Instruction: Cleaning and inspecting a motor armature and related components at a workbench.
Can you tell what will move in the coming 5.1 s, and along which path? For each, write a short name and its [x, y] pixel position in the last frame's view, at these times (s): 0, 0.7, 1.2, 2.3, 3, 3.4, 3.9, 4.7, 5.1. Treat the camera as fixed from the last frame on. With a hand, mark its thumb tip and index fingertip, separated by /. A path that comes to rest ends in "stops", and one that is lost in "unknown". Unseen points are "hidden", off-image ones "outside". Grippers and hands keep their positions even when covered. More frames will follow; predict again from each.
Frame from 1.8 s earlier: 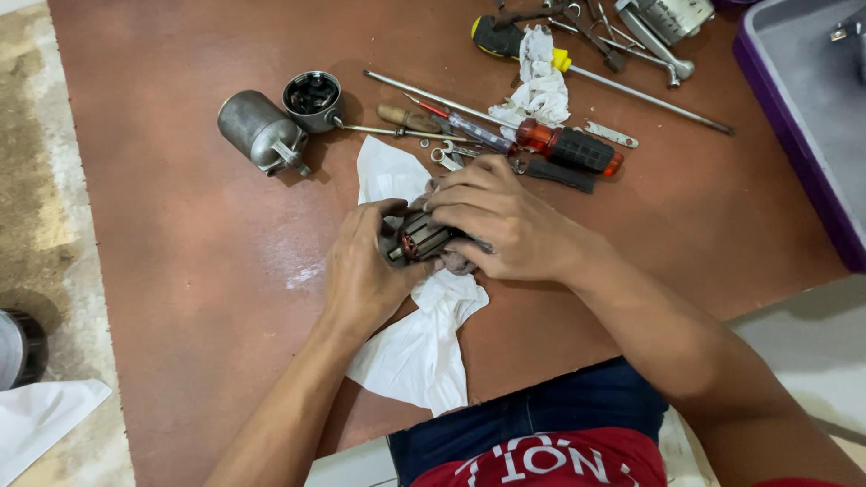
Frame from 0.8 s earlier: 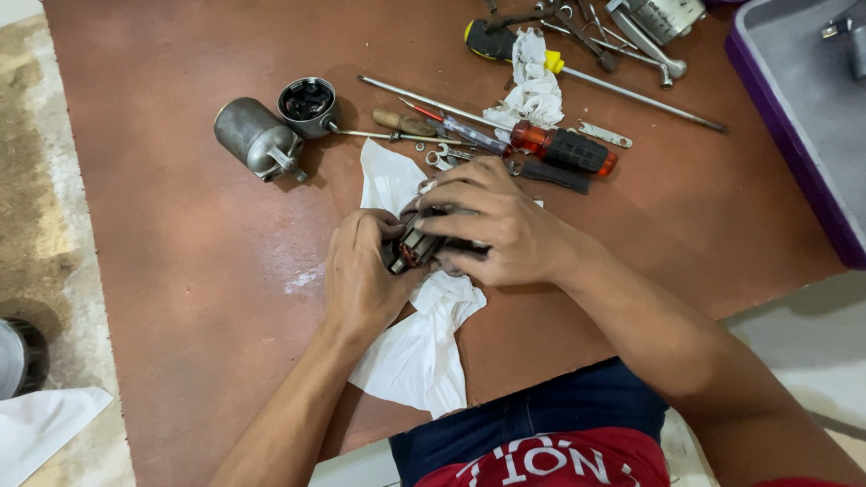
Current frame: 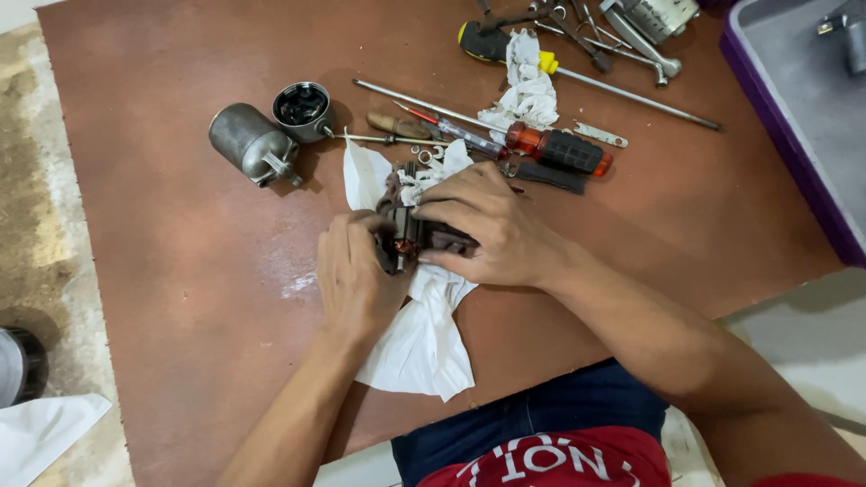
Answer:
motor armature: [405, 231] [393, 227] [394, 230] [397, 228] [397, 229] [299, 187] [307, 186] [309, 185] [337, 188]
brown cloth rag: [436, 238] [437, 225] [437, 225] [437, 225] [437, 225] [437, 225] [418, 219] [413, 259] [419, 238]
flat metal blade tool: [451, 235] [454, 230] hidden [473, 213] [476, 214] [475, 198] [488, 203] [472, 174] [511, 199]
crumpled grease-stained tissue: [436, 172] [445, 165] [448, 161] [448, 161] [448, 161] [448, 161] [442, 157] [426, 182] [471, 176]
left hand: [408, 248]/[387, 225] [410, 260]/[370, 199] [404, 249]/[386, 215] [404, 243]/[383, 226] [391, 236]/[388, 225] [322, 201]/[268, 182] [332, 198]/[278, 179] [335, 204]/[276, 181] [361, 206]/[305, 177]
right hand: [416, 258]/[417, 216] [432, 230]/[425, 201] [481, 167]/[471, 159] [433, 226]/[435, 188] [443, 214]/[432, 192] [451, 186]/[445, 173] [450, 213]/[454, 202] [452, 175]/[434, 157] [496, 208]/[490, 193]

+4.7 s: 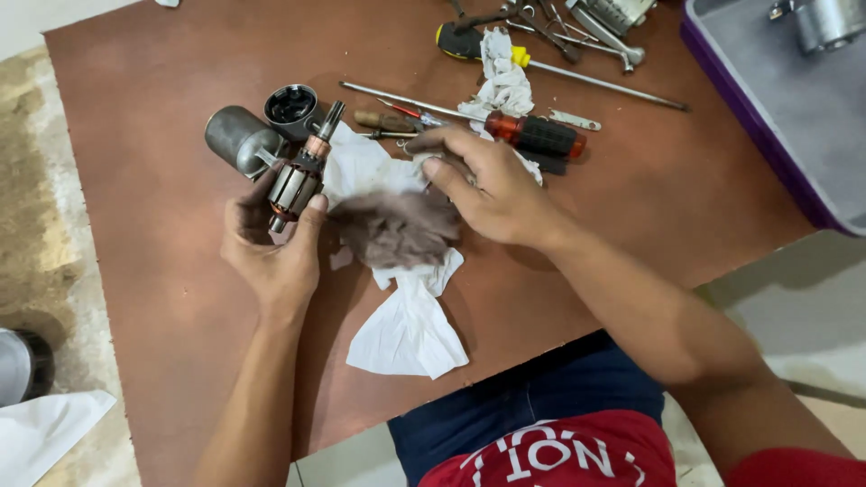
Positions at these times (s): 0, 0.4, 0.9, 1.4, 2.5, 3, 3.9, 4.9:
motor armature: [299, 181] [326, 182] [352, 196] [380, 211] [382, 215] [381, 217] stops
flat metal blade tool: [453, 164] [492, 189] [508, 162] [542, 101] [397, 180] [414, 179] [400, 180] [398, 181]
crumpled grease-stained tissue: [410, 170] [453, 168] [514, 182] [517, 154] [531, 153] stops
left hand: [324, 199]/[267, 178] [349, 199]/[294, 172] [378, 210]/[330, 181] [392, 236]/[363, 200] [404, 232]/[370, 202] [404, 233]/[369, 210] [406, 236]/[371, 215] [400, 241]/[371, 213]
right hand: [435, 164]/[417, 149] [479, 199]/[473, 185] [508, 147]/[503, 134] [561, 94]/[562, 70] [438, 217]/[404, 184] [445, 236]/[415, 189] [439, 230]/[404, 179] [444, 228]/[406, 187]

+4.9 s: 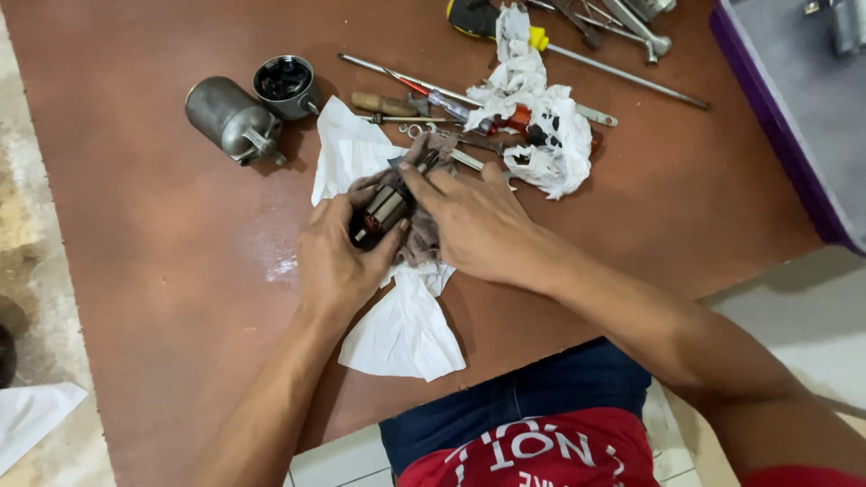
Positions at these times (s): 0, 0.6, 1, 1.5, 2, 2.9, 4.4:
flat metal blade tool: [401, 165] [449, 171] [403, 170] [402, 176] [398, 160] [402, 169] [396, 172]
right hand: [448, 219]/[408, 172] [445, 182]/[429, 152] [439, 207]/[410, 181] [446, 206]/[411, 172] [449, 212]/[417, 171] [445, 205]/[412, 172] [440, 212]/[403, 176]

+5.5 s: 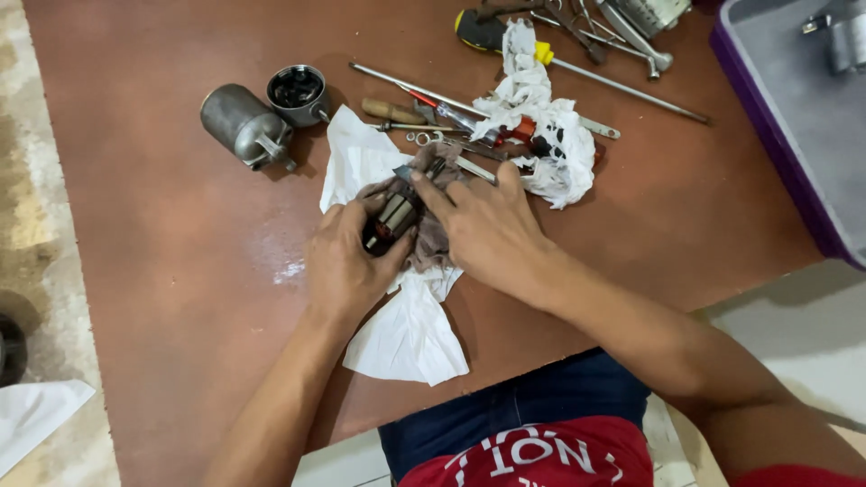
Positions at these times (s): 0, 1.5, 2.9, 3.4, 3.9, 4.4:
flat metal blade tool: [407, 174] [404, 176] [401, 176] [403, 177] [408, 175] [441, 164]
right hand: [452, 217]/[418, 177] [451, 207]/[414, 168] [444, 217]/[409, 175] [449, 218]/[414, 176] [456, 228]/[420, 180] [472, 207]/[437, 169]

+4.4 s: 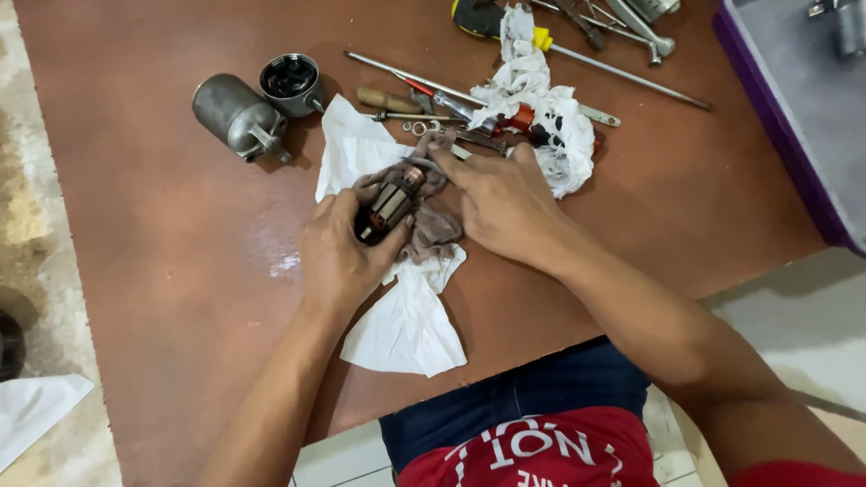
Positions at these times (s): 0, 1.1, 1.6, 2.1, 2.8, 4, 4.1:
flat metal blade tool: [436, 149] [407, 160] [414, 158] [407, 165] [410, 164] [442, 195] [439, 189]
left hand: [408, 225]/[373, 195] [409, 230]/[381, 195] [407, 228]/[391, 194] stops
right hand: [469, 192]/[432, 154] [449, 198]/[415, 161] [452, 201]/[424, 170] [452, 197]/[418, 163] [449, 194]/[425, 165] [442, 198]/[427, 171] [437, 190]/[428, 175]

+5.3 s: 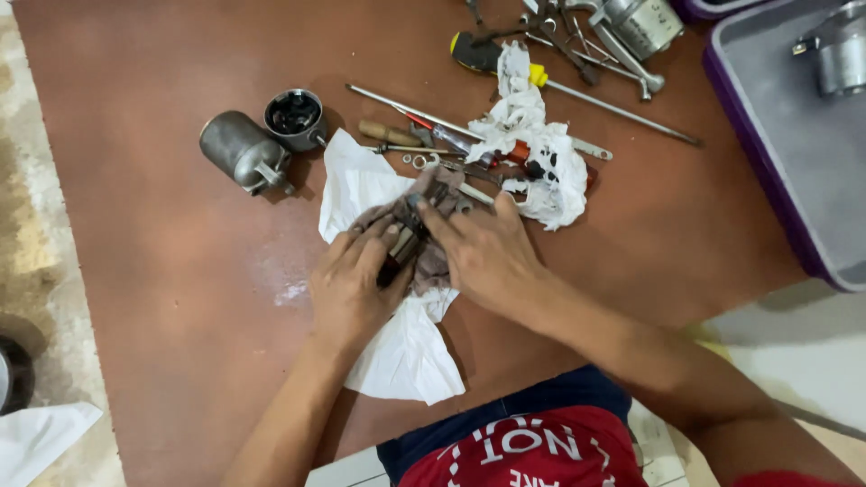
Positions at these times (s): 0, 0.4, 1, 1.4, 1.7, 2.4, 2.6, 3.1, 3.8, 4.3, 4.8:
motor armature: [405, 241] [405, 239] [405, 242] [411, 242] [409, 241] [414, 240] [411, 241] [412, 239] [422, 242] [424, 246] [424, 249]
flat metal blade tool: [415, 204] [414, 200] [420, 206] [423, 202] [425, 205] [431, 208] [428, 198] [457, 239] [462, 235] [464, 217] [463, 218]
left hand: [410, 256]/[396, 229] [407, 255]/[393, 229] [413, 254]/[397, 230] [413, 257]/[398, 232] [416, 252]/[401, 230] [417, 254]/[401, 232] [416, 252]/[398, 231] [418, 252]/[408, 234] [437, 270]/[433, 243] stops
right hand: [450, 239]/[420, 204] [446, 231]/[418, 201] [447, 239]/[425, 213] [450, 235]/[430, 205] [456, 242]/[428, 209] [462, 245]/[433, 213] [464, 233]/[435, 204] [452, 240]/[439, 211] [450, 235]/[438, 212] [460, 230]/[455, 199] [460, 226]/[456, 209]

